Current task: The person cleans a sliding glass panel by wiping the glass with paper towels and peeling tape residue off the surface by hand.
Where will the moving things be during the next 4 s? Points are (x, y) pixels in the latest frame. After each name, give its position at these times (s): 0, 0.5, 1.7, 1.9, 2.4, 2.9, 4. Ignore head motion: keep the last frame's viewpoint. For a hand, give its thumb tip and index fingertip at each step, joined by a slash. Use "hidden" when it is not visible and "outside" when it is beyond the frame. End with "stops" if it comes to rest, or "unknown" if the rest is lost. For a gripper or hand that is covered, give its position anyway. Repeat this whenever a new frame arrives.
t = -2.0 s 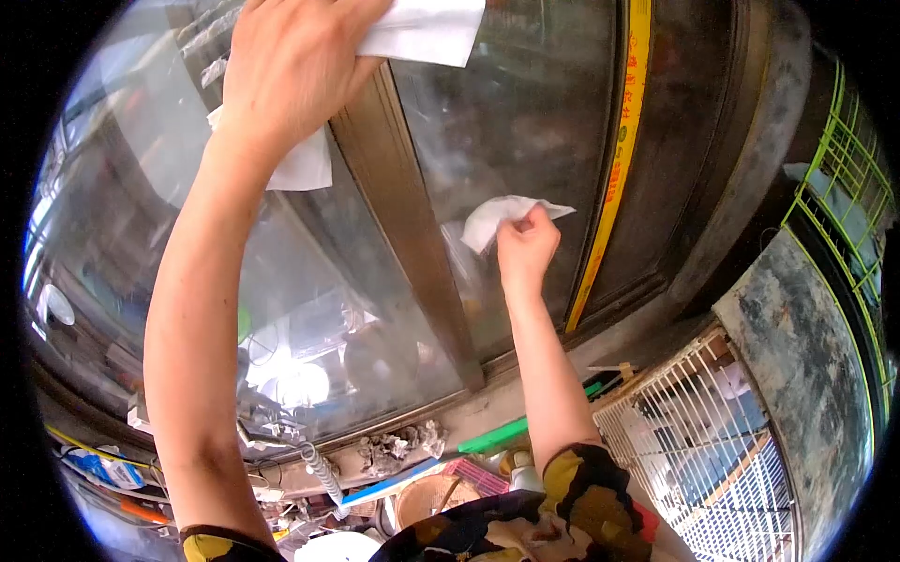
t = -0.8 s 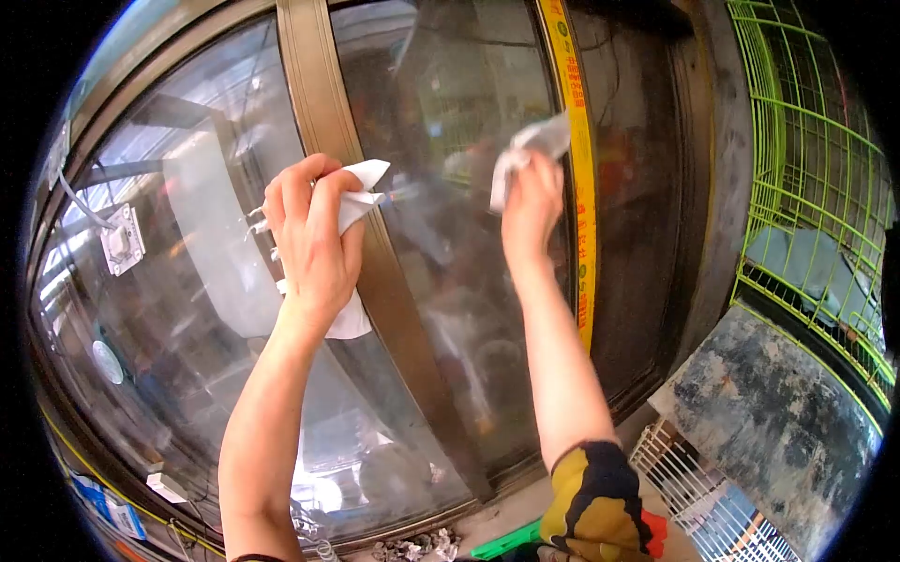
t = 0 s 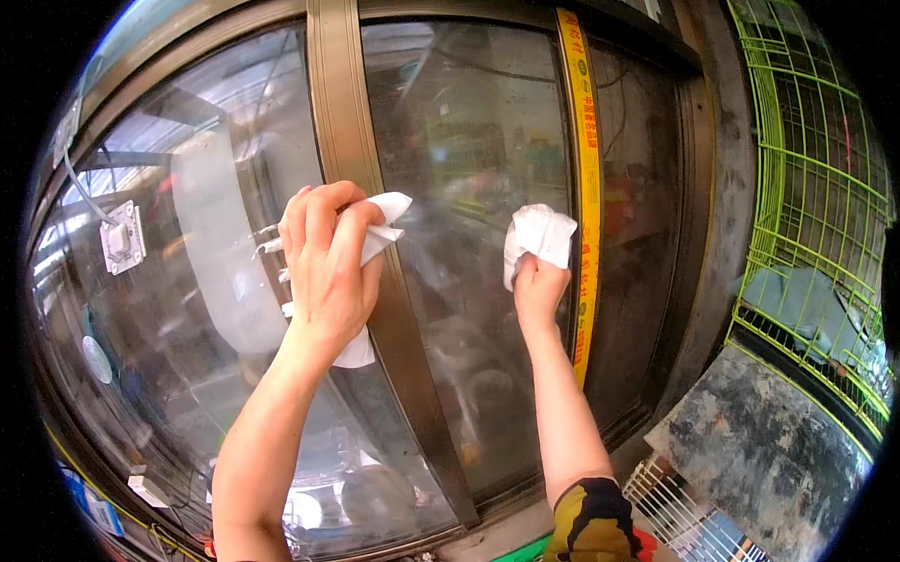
crumpled white paper towel: (540, 236) (551, 136) (538, 66) (442, 77) (554, 95) (541, 63) (531, 117)
right hand: (532, 244)/(530, 248) (522, 161)/(522, 149) (512, 89)/(510, 77) (474, 85)/(473, 66) (543, 106)/(549, 85) (539, 82)/(536, 61) (512, 135)/(508, 122)

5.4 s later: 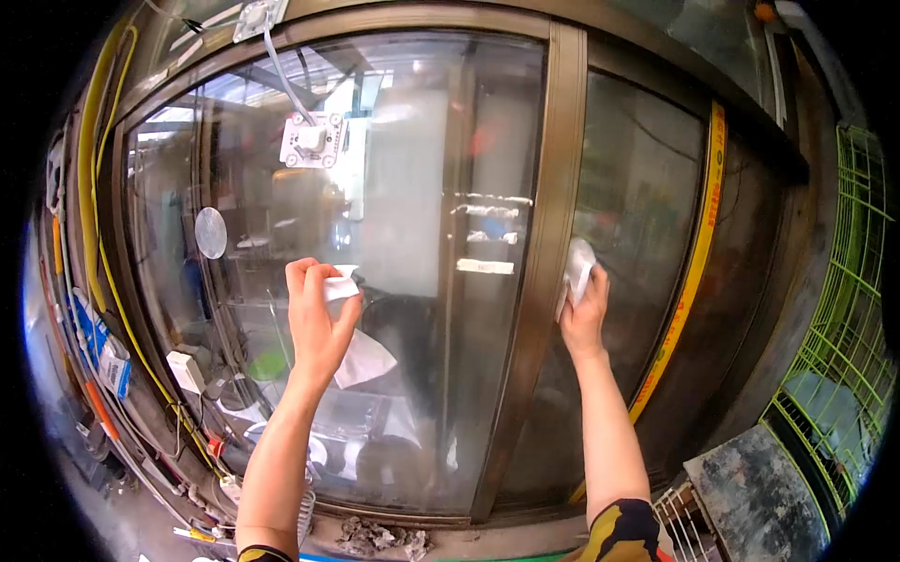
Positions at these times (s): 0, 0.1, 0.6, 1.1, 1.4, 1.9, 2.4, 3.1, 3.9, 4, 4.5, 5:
crumpled white paper towel: (577, 268) (587, 216) (591, 234) (549, 412) (544, 420) (546, 427) (643, 410) (518, 297) (362, 220) (324, 287) (291, 304) (397, 489)
white paper towel sheet: (360, 348) (358, 342) (363, 351) (363, 372) (347, 477) (326, 508) (356, 504) (352, 535) (350, 561) (348, 561) outside outside
left hand: (349, 293)/(336, 278) (355, 284)/(340, 270) (367, 279)/(351, 272) (367, 311)/(354, 304) (356, 408)/(337, 407) (323, 448)/(319, 439) (351, 447)/(349, 441) (343, 491)/(338, 488) (339, 516)/(334, 513) (335, 518)/(330, 515) (314, 544)/(310, 542) (310, 551)/(305, 549)
right hand: (560, 282)/(567, 262) (564, 246)/(572, 222) (566, 269)/(568, 246) (536, 412)/(534, 405) (529, 438)/(531, 423) (541, 437)/(542, 422) (639, 408)/(645, 398) (517, 315)/(508, 301) (361, 268)/(361, 247) (338, 331)/(335, 313) (317, 341)/(305, 327) (412, 494)/(400, 489)

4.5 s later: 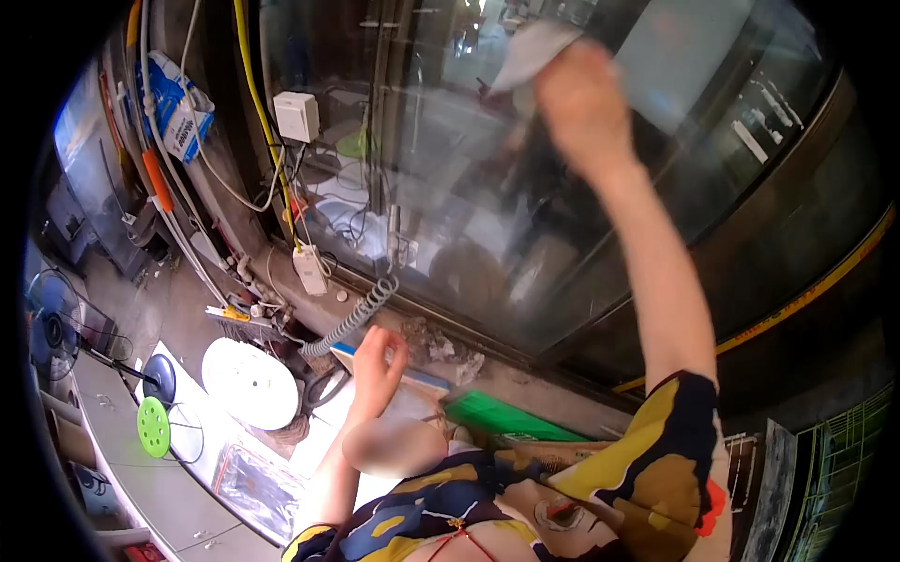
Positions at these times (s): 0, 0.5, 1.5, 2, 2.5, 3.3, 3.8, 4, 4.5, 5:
crumpled white paper towel: (533, 53) (507, 305) (585, 277) (501, 333) (486, 322) (532, 303) (529, 307) (516, 321) (517, 351) (481, 338)
white paper towel sheet: (408, 405) (395, 415) (462, 419) (437, 421) (428, 427) (418, 437) (414, 440) (422, 439) (403, 446) (397, 440)
left hand: (403, 348)/(399, 346) (394, 357)/(389, 353) (478, 372)/(479, 360) (435, 375)/(433, 366) (424, 382)/(422, 374) (415, 395)/(413, 388) (410, 399)/(408, 392) (414, 397)/(413, 390) (394, 406)/(393, 401) (389, 401)/(388, 395)
right hand: (549, 106)/(538, 85) (520, 316)/(510, 306) (576, 287)/(577, 278) (509, 330)/(512, 325) (496, 323)/(500, 320) (533, 308)/(538, 302) (535, 311)/(540, 307) (524, 321)/(530, 318) (513, 346)/(522, 349) (485, 337)/(494, 339)

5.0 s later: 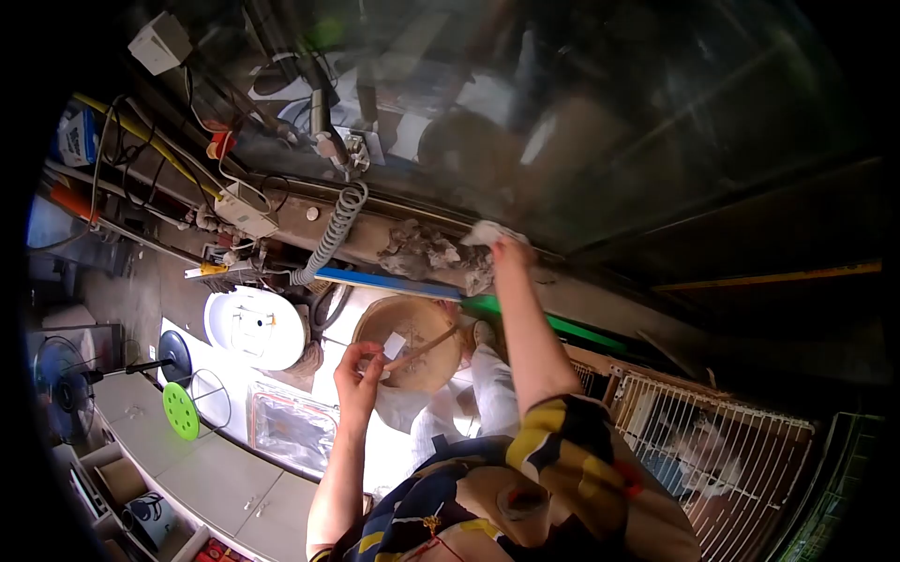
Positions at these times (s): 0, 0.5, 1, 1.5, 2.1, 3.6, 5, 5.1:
crumpled white paper towel: (492, 235) (497, 236) (474, 228) (452, 221) (488, 266) (515, 256) (593, 259) (628, 253)
white paper towel sheet: (399, 407) (394, 413) (374, 415) (370, 409) (420, 409) (460, 378) (474, 373) (474, 374)
left hand: (380, 358)/(378, 349) (374, 364)/(372, 358) (346, 373)/(344, 369) (347, 366)/(344, 359) (410, 356)/(407, 339) (448, 326)/(445, 322) (461, 315)/(460, 310) (463, 314)/(463, 309)
right hand: (497, 233)/(508, 233) (502, 232)/(508, 233) (372, 189)/(384, 195) (461, 219)/(466, 218) (497, 267)/(499, 233) (524, 250)/(529, 247) (601, 253)/(604, 254) (640, 244)/(641, 249)

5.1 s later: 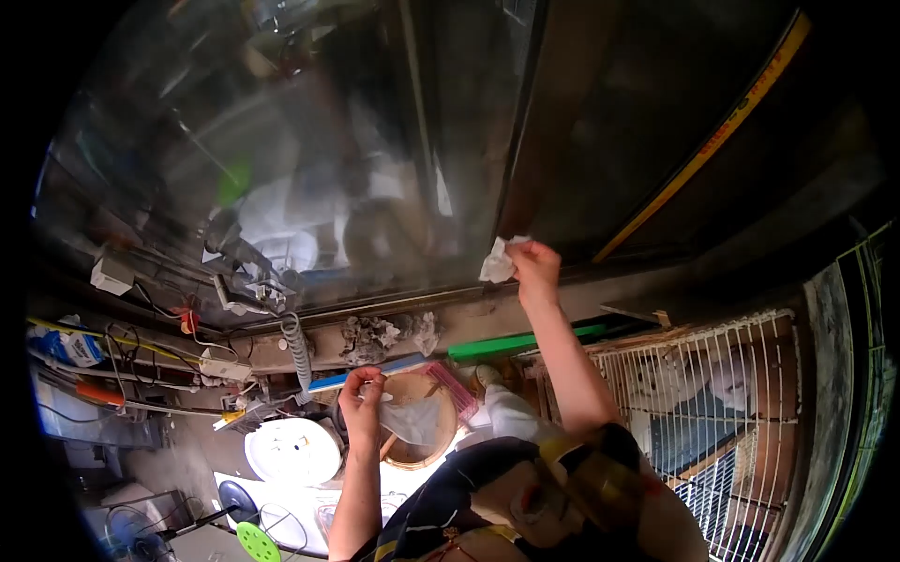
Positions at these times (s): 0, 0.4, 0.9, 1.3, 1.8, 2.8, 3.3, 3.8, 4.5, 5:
crumpled white paper towel: (499, 260) (510, 160) (473, 280) (478, 223) outside hidden hidden hidden hidden hidden
white paper towel sheet: (411, 420) (410, 421) (394, 431) (388, 432) (393, 428) (243, 286) outside outside hidden hidden
left hand: (379, 379)/(379, 375) (378, 380)/(377, 375) (361, 388)/(360, 383) (354, 392)/(351, 387) (357, 386)/(354, 378) (217, 293)/(203, 278) unknown
right hand: (507, 246)/(510, 250) (520, 162)/(532, 155) (482, 275)/(483, 268) (486, 222)/(488, 214) outside unknown

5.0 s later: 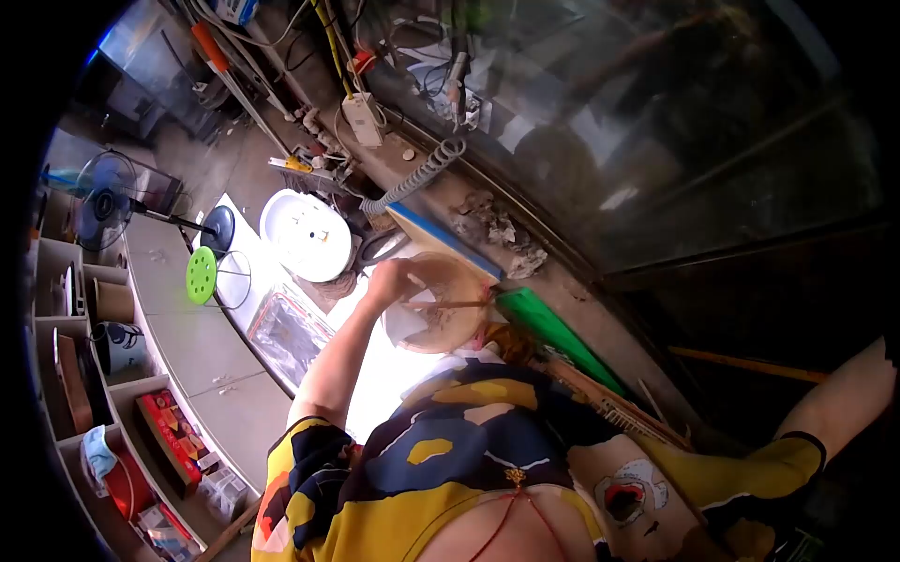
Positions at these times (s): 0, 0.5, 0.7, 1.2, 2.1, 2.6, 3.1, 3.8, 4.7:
white paper towel sheet: hidden (447, 291) (586, 206) hidden hidden hidden hidden hidden hidden

